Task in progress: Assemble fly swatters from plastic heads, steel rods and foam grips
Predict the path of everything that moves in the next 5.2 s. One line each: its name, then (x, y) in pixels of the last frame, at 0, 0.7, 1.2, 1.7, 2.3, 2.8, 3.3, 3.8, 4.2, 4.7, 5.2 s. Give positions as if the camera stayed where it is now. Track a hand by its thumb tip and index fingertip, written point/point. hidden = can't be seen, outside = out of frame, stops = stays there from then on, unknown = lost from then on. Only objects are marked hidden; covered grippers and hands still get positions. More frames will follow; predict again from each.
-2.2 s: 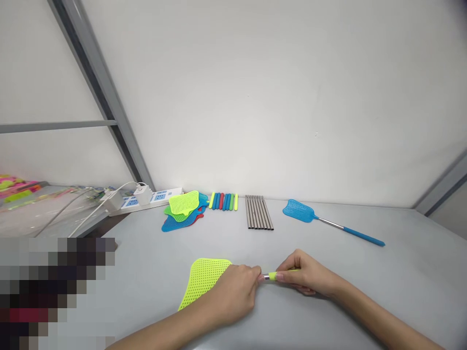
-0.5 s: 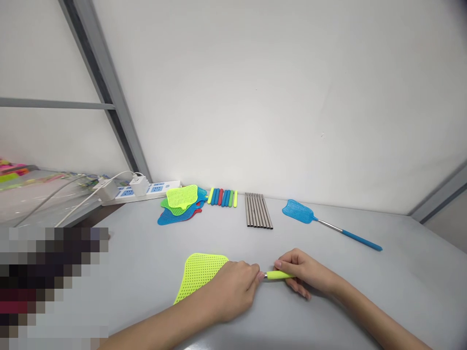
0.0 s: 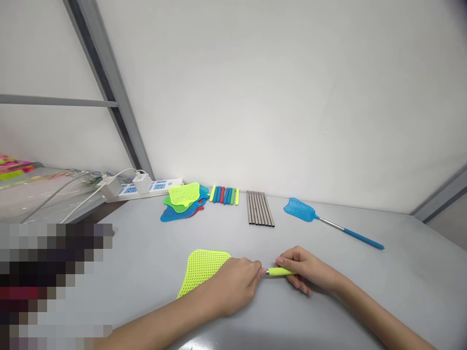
lime green fly swatter with steel rod: (250, 271) (250, 273) (251, 278) (250, 273) (260, 244) (260, 248) (263, 248) (261, 247) (259, 250) (263, 272) (261, 279)
left hand: (267, 271)/(254, 284) (269, 277)/(255, 284) (270, 282)/(257, 289) (272, 268)/(269, 278) (231, 214)/(228, 211) (234, 219)/(223, 210) (237, 222)/(225, 208) (237, 223)/(224, 211) (251, 243)/(245, 222) (269, 277)/(257, 282) (272, 285)/(257, 291)
right hand: (278, 259)/(292, 282) (277, 274)/(286, 293) (278, 282)/(281, 301) (274, 277)/(275, 295) (278, 254)/(278, 269) (279, 256)/(279, 272) (281, 256)/(281, 272) (281, 253)/(279, 270) (280, 255)/(277, 271) (289, 278)/(300, 287) (287, 282)/(291, 299)

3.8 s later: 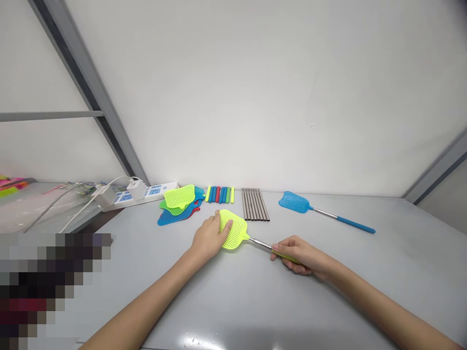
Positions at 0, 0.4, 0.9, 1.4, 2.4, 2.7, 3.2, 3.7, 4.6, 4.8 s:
lime green fly swatter with steel rod: (256, 241) (254, 244) (258, 265) (257, 271) (251, 270) (251, 265) (251, 256) (264, 269) stops
left hand: (231, 221)/(220, 211) (246, 239)/(240, 219) (264, 269)/(254, 274) (266, 276)/(254, 283) (265, 276)/(253, 284) (264, 269)/(255, 278) (252, 259)/(243, 263) (269, 274)/(261, 275) (267, 272)/(266, 276) (267, 273)/(267, 281)
right hand: (275, 245)/(274, 262) (273, 247)/(272, 263) (282, 268)/(294, 275) (280, 271)/(285, 287) (274, 274)/(277, 290) (272, 266)/(274, 285) (276, 261)/(276, 275) (275, 272)/(277, 284) (272, 271)/(286, 286) (271, 273)/(286, 288)

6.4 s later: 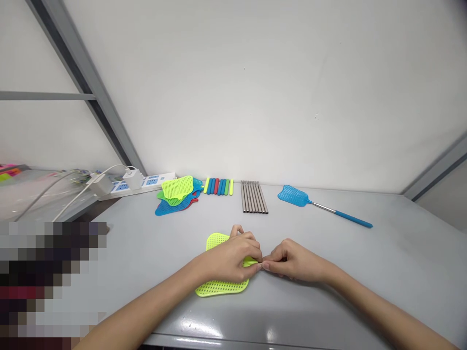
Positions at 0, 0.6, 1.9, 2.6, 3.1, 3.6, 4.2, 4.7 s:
lime green fly swatter with steel rod: (264, 262) (263, 262) (261, 264) (261, 253) (259, 252) stops
left hand: (260, 266)/(252, 273) (257, 266)/(251, 272) (266, 274)/(256, 280) (263, 254)/(257, 259) (256, 252)/(249, 259) (257, 247)/(248, 252) (255, 246)/(245, 251) (252, 247)/(243, 254)
right hand: (267, 267)/(289, 271) (268, 266)/(290, 272) (269, 268)/(278, 287) (266, 250)/(275, 264) stops

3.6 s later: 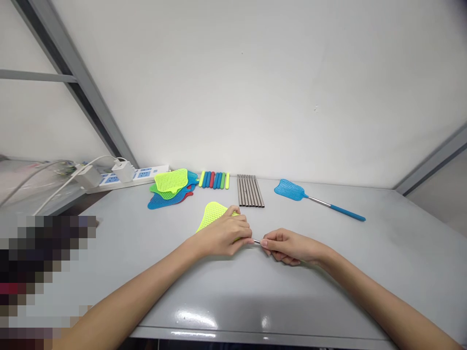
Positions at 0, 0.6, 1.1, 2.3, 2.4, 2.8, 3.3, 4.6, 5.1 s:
lime green fly swatter with steel rod: (255, 243) (255, 241) (253, 243) (252, 250) (252, 249) (250, 246) (250, 243) (245, 228) (245, 227)
left hand: (252, 241)/(243, 246) (250, 239)/(240, 244) (247, 241)/(238, 247) (253, 251)/(241, 259) (252, 250)/(240, 258) (246, 245)/(235, 254) (248, 243)/(237, 250) (241, 227)/(235, 234) (239, 227)/(237, 234)

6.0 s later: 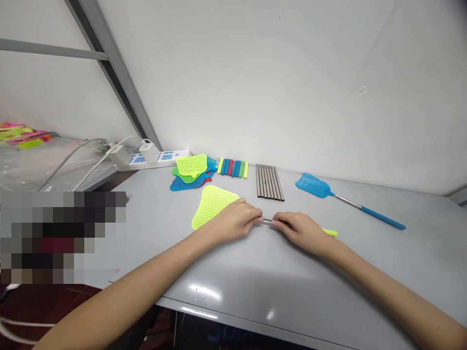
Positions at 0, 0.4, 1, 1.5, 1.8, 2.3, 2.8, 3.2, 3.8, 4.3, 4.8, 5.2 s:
left hand: (262, 220)/(255, 227) (267, 226)/(257, 233) (268, 225)/(256, 229) (265, 217)/(253, 222) (262, 216)/(252, 221) (261, 214)/(250, 219) (260, 212)/(249, 217) (260, 212)/(249, 218) (271, 224)/(260, 229) (276, 233)/(265, 237) (273, 231)/(259, 233) (269, 222)/(256, 223)
right hand: (274, 223)/(276, 231) (277, 226)/(292, 236) (277, 226)/(292, 236) (276, 221)/(289, 232) (275, 219)/(287, 231) (275, 217)/(288, 229) (278, 216)/(290, 228) (283, 218)/(294, 228) (281, 222)/(292, 235) (278, 230)/(290, 245) (278, 227)/(289, 241) (278, 222)/(288, 234)

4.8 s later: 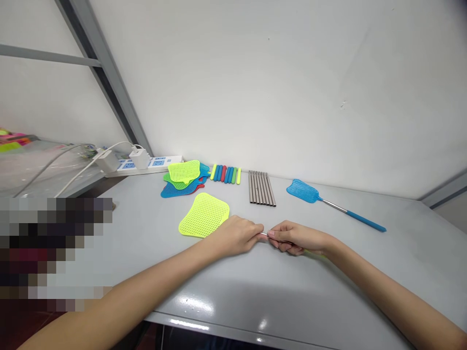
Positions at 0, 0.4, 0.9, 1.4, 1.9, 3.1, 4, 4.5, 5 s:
lime green fly swatter with steel rod: (255, 231) (256, 225) (254, 224) (252, 221) (251, 221) (251, 221) (252, 222) (251, 225) (250, 229)
left hand: (265, 237)/(252, 239) (261, 228)/(248, 229) (257, 225)/(243, 227) (254, 223)/(239, 225) (252, 223)/(239, 226) (251, 223)/(238, 226) (252, 223)/(238, 226) (255, 227)/(239, 231) (269, 237)/(259, 239)
right hand: (270, 233)/(281, 247) (270, 227)/(279, 240) (270, 226)/(280, 238) (269, 226)/(280, 237) (269, 226)/(280, 238) (269, 226)/(280, 239) (269, 226)/(280, 239) (269, 229)/(280, 241) (270, 233)/(280, 245)

